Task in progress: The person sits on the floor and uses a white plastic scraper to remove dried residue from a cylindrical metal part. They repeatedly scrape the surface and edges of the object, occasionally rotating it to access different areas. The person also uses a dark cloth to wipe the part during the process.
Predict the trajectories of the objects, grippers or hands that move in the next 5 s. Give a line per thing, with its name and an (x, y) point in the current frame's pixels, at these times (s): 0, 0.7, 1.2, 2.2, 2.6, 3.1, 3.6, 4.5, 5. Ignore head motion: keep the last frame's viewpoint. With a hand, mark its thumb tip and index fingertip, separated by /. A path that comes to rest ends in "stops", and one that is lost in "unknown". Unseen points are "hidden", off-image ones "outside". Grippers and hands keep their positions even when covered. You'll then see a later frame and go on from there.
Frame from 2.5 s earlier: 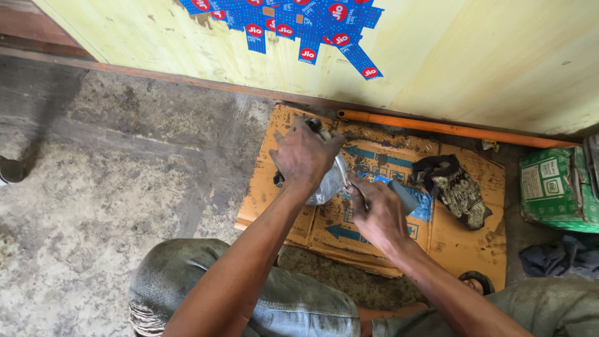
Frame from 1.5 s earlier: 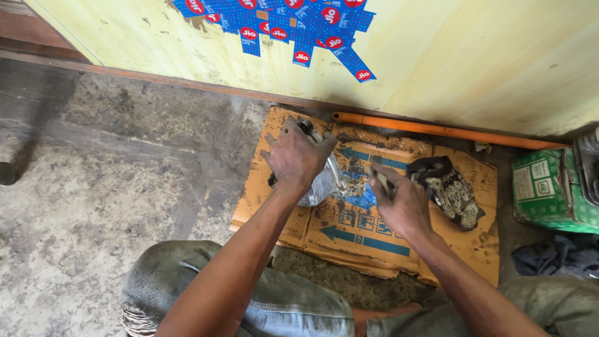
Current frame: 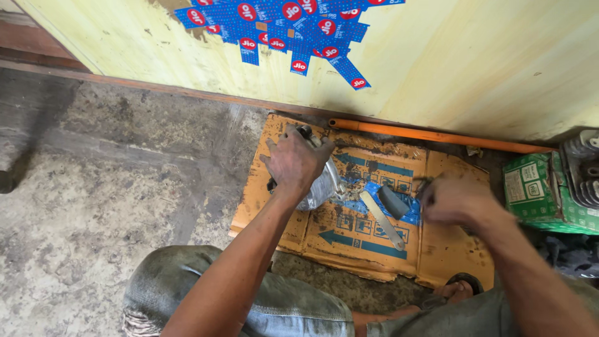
small dark sandpaper piece: (393, 201) (369, 185) (356, 185) (352, 186) (352, 179) (359, 190) (354, 195) (367, 196) (374, 181)
dark patterned cloth: (428, 194) (452, 202) stops
right hand: (429, 212)/(422, 204) (358, 191)/(357, 183) (343, 182)/(345, 174) (349, 188)/(347, 183) (351, 181)/(346, 176) (354, 192)/(350, 184) (355, 197)/(346, 195) (374, 193)/(364, 191) (378, 186)/(363, 183)

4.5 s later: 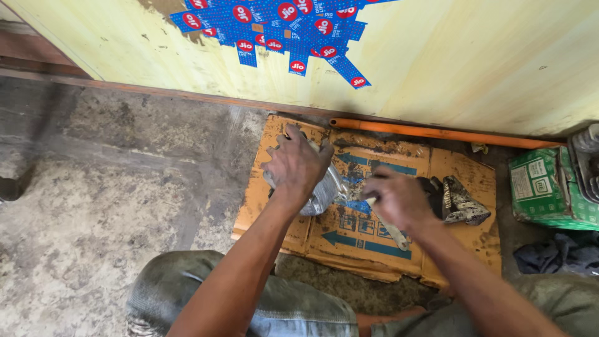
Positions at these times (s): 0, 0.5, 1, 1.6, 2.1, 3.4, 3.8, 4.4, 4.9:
silver cylindrical metal part: (318, 191) (323, 189) (321, 188) (318, 190) (323, 188) (323, 190) (315, 190) (327, 198) (337, 209)
small dark sandpaper piece: (369, 196) (376, 180) (355, 195) (371, 185) (362, 193) (360, 200) (404, 154) (404, 166) (358, 166)
left hand: (332, 146)/(288, 129) (336, 148)/(291, 128) (335, 146)/(291, 126) (332, 147)/(288, 130) (334, 143)/(288, 125) (332, 146)/(291, 133) (334, 143)/(317, 132) (321, 173)/(312, 186) (354, 199)/(335, 157)
right hand: (376, 192)/(365, 190) (380, 185)/(364, 182) (359, 195)/(345, 194) (380, 187)/(364, 186) (367, 194)/(349, 192) (371, 200)/(355, 196) (395, 162)/(393, 146) (386, 170)/(390, 161) (349, 169)/(347, 158)

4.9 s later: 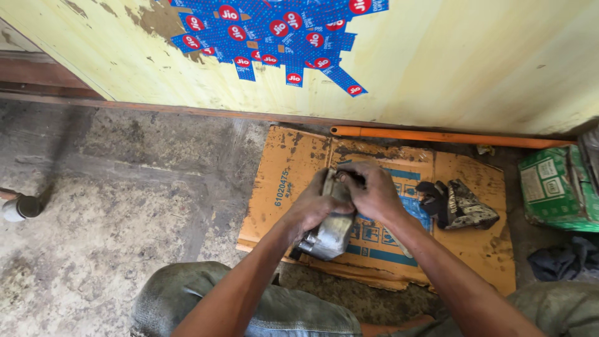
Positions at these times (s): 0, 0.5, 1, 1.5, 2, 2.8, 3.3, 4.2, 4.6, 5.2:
left hand: (348, 213)/(330, 171) (345, 218)/(337, 179) (343, 218)/(338, 179) (341, 221)/(326, 174) (342, 218)/(326, 173) (342, 217)/(328, 176) (344, 216)/(323, 172) (345, 217)/(328, 175) stops

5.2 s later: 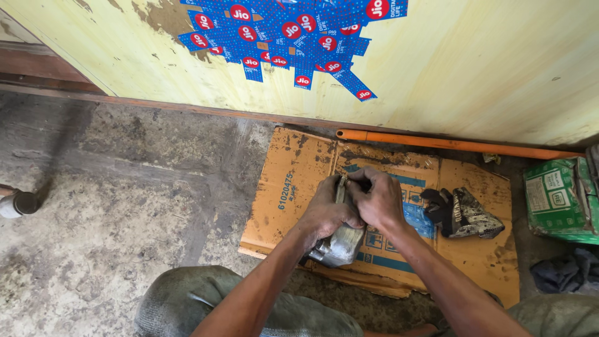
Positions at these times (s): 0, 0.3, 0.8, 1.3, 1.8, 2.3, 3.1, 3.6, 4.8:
right hand: (354, 187)/(354, 181) (354, 186)/(351, 180) (357, 183)/(354, 178) (352, 185)/(350, 183) (358, 183)/(353, 178) (370, 181)/(365, 177) (355, 188)/(352, 181) (356, 184)/(357, 179) (359, 194)/(357, 188)

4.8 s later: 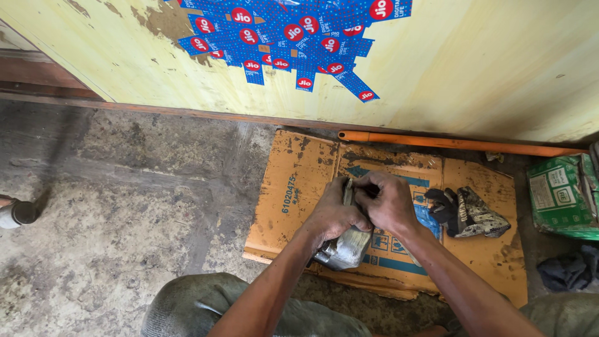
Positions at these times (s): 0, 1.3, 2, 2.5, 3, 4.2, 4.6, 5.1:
small dark sandpaper piece: (368, 191) (371, 190) (364, 186) (370, 180) (378, 174) (361, 190) (359, 194) (354, 188)
right hand: (359, 193)/(358, 186) (362, 192)/(363, 183) (355, 188)/(355, 185) (360, 184)/(358, 177) (368, 175)/(370, 170) (354, 187)/(353, 187) (366, 191)/(359, 185) (348, 182)/(345, 180)

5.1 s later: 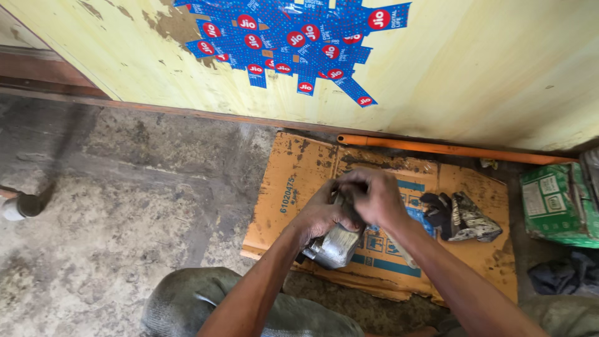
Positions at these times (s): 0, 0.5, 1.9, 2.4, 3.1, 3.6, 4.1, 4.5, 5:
silver cylindrical metal part: (337, 235) (341, 230) (351, 211) (357, 211) (354, 211) (351, 199) (352, 210) (345, 211) (340, 207)
small dark sandpaper piece: (353, 189) (409, 186) (418, 222) (418, 222) (418, 222) (414, 209) (391, 202) (374, 214) (365, 207)
dark patterned cloth: (460, 217) (460, 217) (393, 166) (394, 162) (420, 183) (473, 194) stops
left hand: (352, 228)/(347, 187) (355, 226)/(331, 180) (347, 198)/(339, 177) (356, 204)/(346, 177) (341, 211)/(339, 202) (344, 207)/(329, 204) (333, 229)/(361, 163) (333, 226)/(367, 164) (329, 222)/(361, 162)
right hand: (347, 184)/(344, 182) (399, 187)/(398, 179) (378, 179)/(377, 162) (383, 148)/(391, 141) (413, 188)/(402, 181) (405, 213)/(421, 202) (380, 205)/(375, 186) (364, 221)/(364, 204) (375, 210)/(358, 197)

